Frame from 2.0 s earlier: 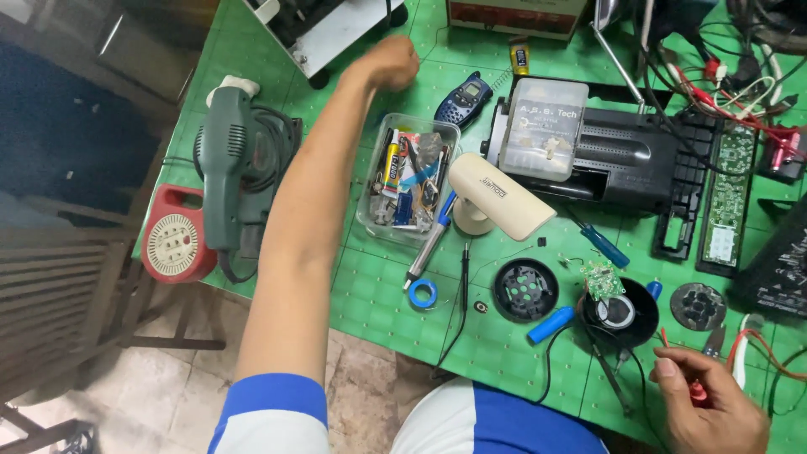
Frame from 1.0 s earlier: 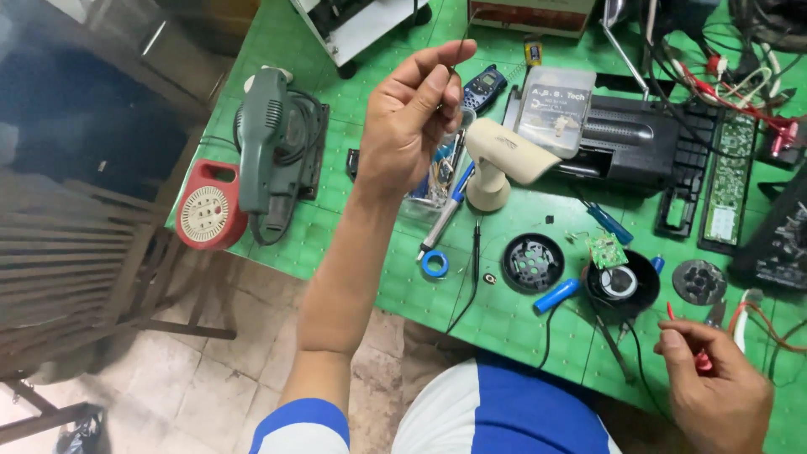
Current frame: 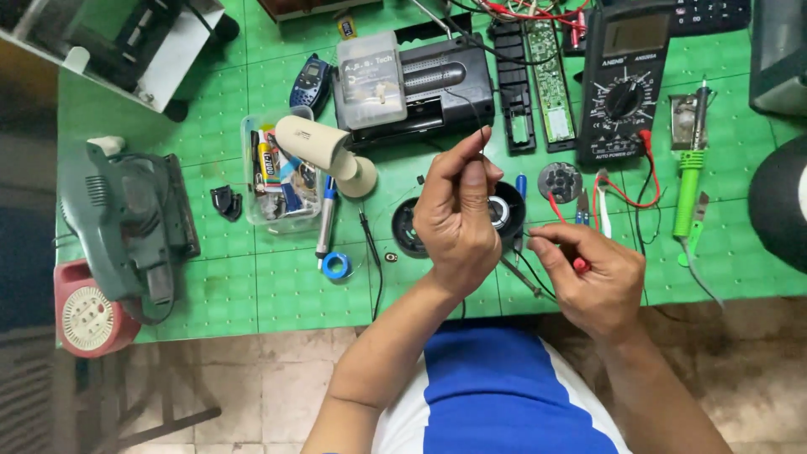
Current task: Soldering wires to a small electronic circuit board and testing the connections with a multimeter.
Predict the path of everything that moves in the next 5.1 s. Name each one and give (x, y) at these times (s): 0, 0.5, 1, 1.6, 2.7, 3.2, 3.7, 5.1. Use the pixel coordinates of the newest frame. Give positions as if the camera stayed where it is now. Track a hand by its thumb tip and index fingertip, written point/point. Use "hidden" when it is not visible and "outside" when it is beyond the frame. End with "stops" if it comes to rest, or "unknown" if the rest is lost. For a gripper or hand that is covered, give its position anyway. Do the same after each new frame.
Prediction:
red multimeter probe: (580, 265) (610, 271) (587, 281) (541, 288) (496, 252) stops
blue-handled snips: (581, 212) (581, 212) (581, 212) (581, 212) (581, 212) (581, 212) (582, 222) (520, 249)
thin black wire: (480, 126) (501, 257) (500, 264) (510, 284) (405, 299) (346, 260) (403, 244) (465, 228)
left hand: (474, 161)/(481, 132) (389, 283)/(339, 268) (336, 379)/(253, 402) (503, 285)/(508, 282) (399, 246)/(405, 240) (332, 263)/(340, 255) (389, 250)/(398, 247) (457, 230)/(463, 230)
right hand: (540, 237)/(538, 232) (558, 255)/(551, 256) (553, 268)/(551, 266) (521, 284)/(518, 285) (614, 187)/(604, 165) (610, 253)/(601, 244) (574, 233)/(591, 234) (532, 252)/(517, 234)

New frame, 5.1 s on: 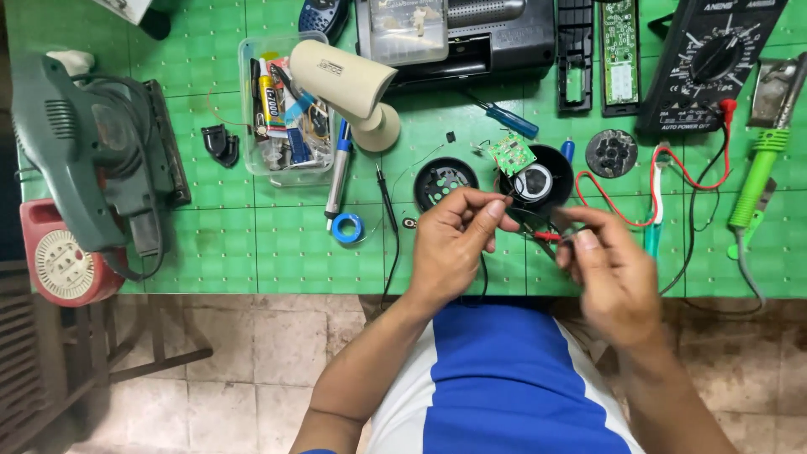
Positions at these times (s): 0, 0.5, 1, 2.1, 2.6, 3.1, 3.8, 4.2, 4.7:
blue-handled snips: (567, 231) (531, 230) (532, 235) (548, 251) (552, 250) (553, 250) (565, 250) (589, 285) (561, 327)
thin black wire: (509, 202) (520, 213) (527, 222) (541, 242) (542, 243) (543, 244) (544, 248) (544, 259) (532, 312)
left hand: (500, 204)/(506, 203) (507, 218)/(515, 214) (513, 227)/(520, 225) (532, 242)/(541, 243) (536, 247)/(545, 245) (537, 247)/(546, 246) (534, 251)/(543, 252) (532, 261)/(539, 270) (525, 314)/(529, 310)
right hand: (581, 236)/(563, 212) (545, 236)/(517, 231) (548, 248)/(526, 239) (559, 259)/(538, 252) (566, 254)/(536, 253) (569, 258)/(542, 250) (574, 258)/(551, 250) (559, 264)/(563, 251) (547, 314)/(545, 304)

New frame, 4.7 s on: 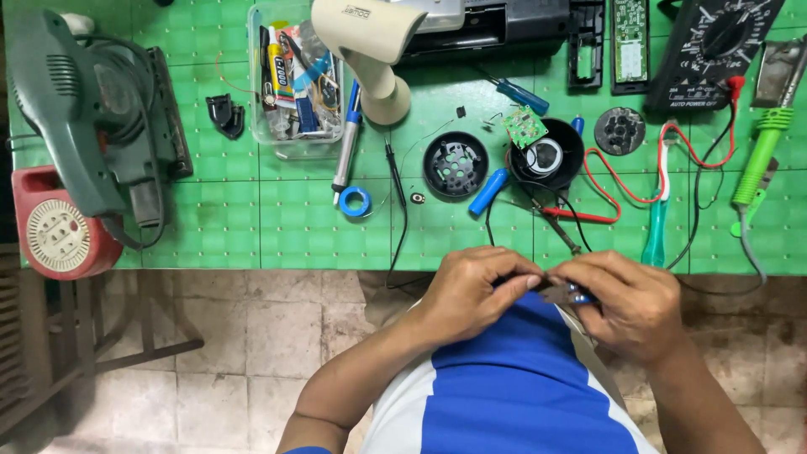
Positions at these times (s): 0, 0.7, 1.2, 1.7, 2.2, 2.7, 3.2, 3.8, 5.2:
blue-handled snips: (571, 294) (567, 293) (574, 273) (599, 225) (549, 241) (602, 154) (580, 151) (571, 139) (559, 128)
thin black wire: (543, 279) (539, 273) (550, 256) (541, 192) (533, 201) (557, 150) (545, 134) (517, 96) (511, 100)
left hand: (537, 280)/(540, 277) (535, 281)/(533, 268) (540, 258)/(539, 256) (522, 175)/(515, 178) (519, 198)/(517, 196) (484, 100)/(482, 93) (490, 89)/(508, 74) (503, 95)/(498, 83) (497, 85)/(503, 63)
right hand: (558, 282)/(556, 272) (569, 278)/(555, 269) (564, 254)/(565, 250) (561, 217)/(560, 207) (517, 233)/(518, 222) (567, 140)/(568, 140) (556, 145)/(558, 135) (545, 134)/(546, 125) (537, 130)/(537, 121)

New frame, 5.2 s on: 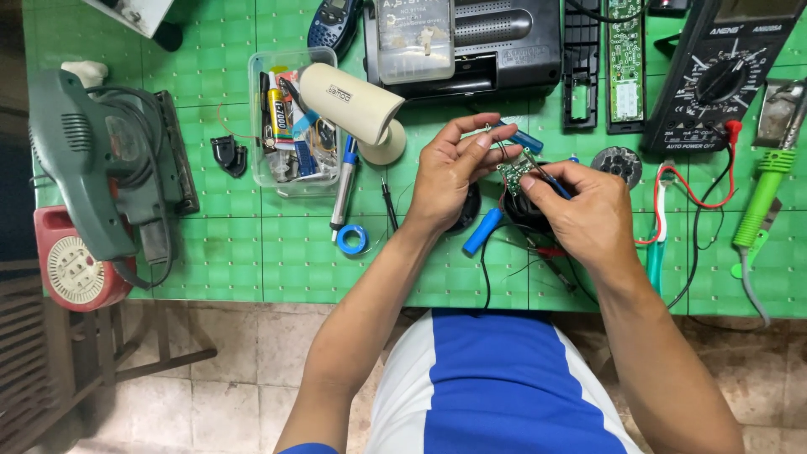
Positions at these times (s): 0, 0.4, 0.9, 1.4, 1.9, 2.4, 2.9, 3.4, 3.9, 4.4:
blue-handled snips: (550, 179) (552, 180) (534, 176) (531, 174) (531, 173) (535, 170) (532, 168) (530, 166) (603, 189) (628, 255)
thin black wire: (502, 151) (499, 144) (492, 148) (493, 149) (490, 151) (490, 150) (490, 151) (488, 151) (563, 189) (588, 246)
small green circuit board: (517, 172) (514, 169) (506, 168) (503, 167) (501, 169) (501, 169) (498, 168) (496, 169) (513, 171) (513, 171)
left hand: (488, 137)/(494, 114) (489, 132)/(483, 112) (485, 137)/(484, 111) (484, 137)/(477, 104) (481, 137)/(465, 99) (484, 138)/(464, 100) (483, 138)/(461, 102) (479, 140)/(455, 100) (465, 167)/(440, 156) (580, 243)/(586, 248)
right hand: (527, 181)/(528, 172) (526, 177)/(527, 173) (517, 178)/(515, 174) (514, 174)/(513, 171) (509, 175)/(512, 163) (511, 171)/(511, 158) (510, 172)/(510, 158) (512, 170)/(509, 159) (577, 189)/(576, 187) (598, 256)/(591, 249)

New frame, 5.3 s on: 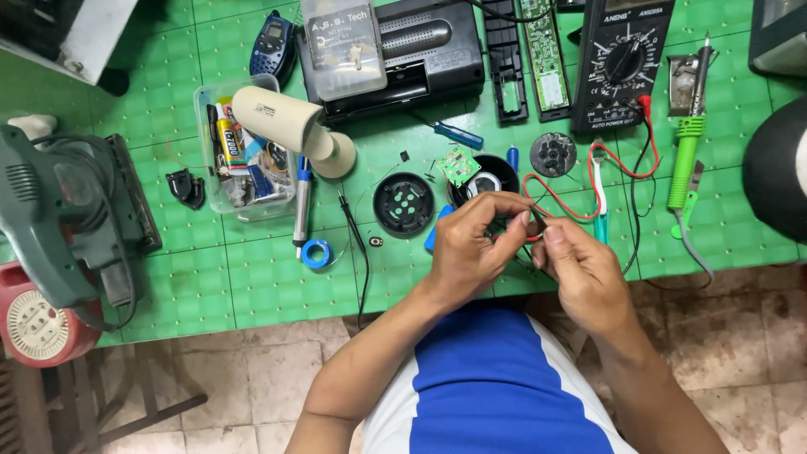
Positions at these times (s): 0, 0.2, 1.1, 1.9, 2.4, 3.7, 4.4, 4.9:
blue-handled snips: (541, 222) (540, 223) (532, 194) (558, 211) (574, 232) (520, 262) (533, 251) (525, 255)
thin black wire: (533, 212) (533, 214) (523, 184) hidden hidden (498, 233) (498, 225) (499, 237)
left hand: (526, 214)/(527, 214) (528, 214)/(527, 217) (516, 184)/(515, 189) (497, 185)/(493, 187) outside (492, 233)/(494, 233) (487, 222)/(507, 212) (472, 218)/(506, 233)
right hand: (557, 231)/(528, 237) (554, 230)/(528, 238) (548, 197)/(527, 209) (571, 215)/(536, 212) (587, 237)/(551, 230) (505, 228)/(507, 225) (511, 227)/(520, 224) (511, 224)/(514, 228)

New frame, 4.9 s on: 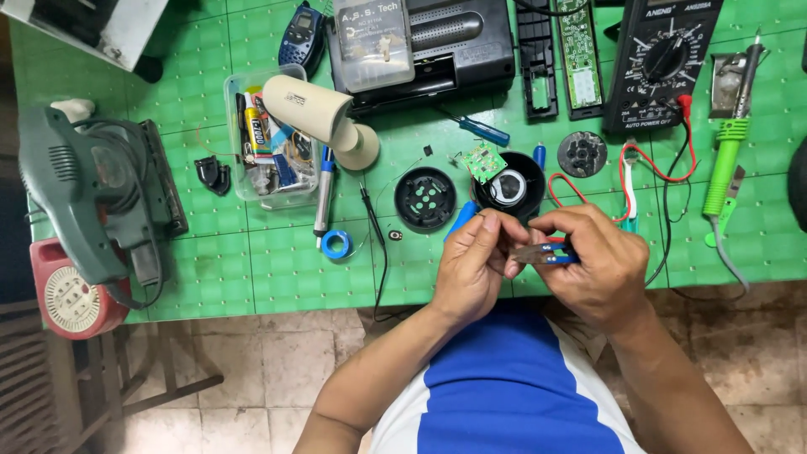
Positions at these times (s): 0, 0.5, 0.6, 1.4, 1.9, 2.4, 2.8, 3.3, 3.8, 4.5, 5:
blue-handled snips: (546, 253) (547, 271) (636, 215) (596, 213) (637, 161) (612, 175) (578, 171) stops
thin black wire: (520, 235) (512, 240) (507, 237) (468, 211) (460, 221) (448, 204) (485, 211) (522, 223) (526, 239) (548, 238) (473, 213)
left hand: (493, 214)/(527, 231) (509, 242)/(507, 282) (478, 281)/(475, 313) (455, 203)/(466, 232) (456, 219)/(475, 201) (436, 214)/(441, 199) (469, 222)/(476, 212) (505, 232)/(514, 224) (507, 238)/(502, 226) (534, 240)/(534, 225) (459, 210)/(461, 206)
right hand: (532, 222)/(536, 226) (538, 244)/(537, 245) (631, 198)/(632, 191) (570, 205)/(585, 216) (639, 174)/(637, 144) (605, 169)/(611, 165) (567, 174)/(587, 147) (530, 225)/(530, 226) (546, 238)/(546, 241) (556, 242)/(560, 240) (597, 214)/(591, 202)

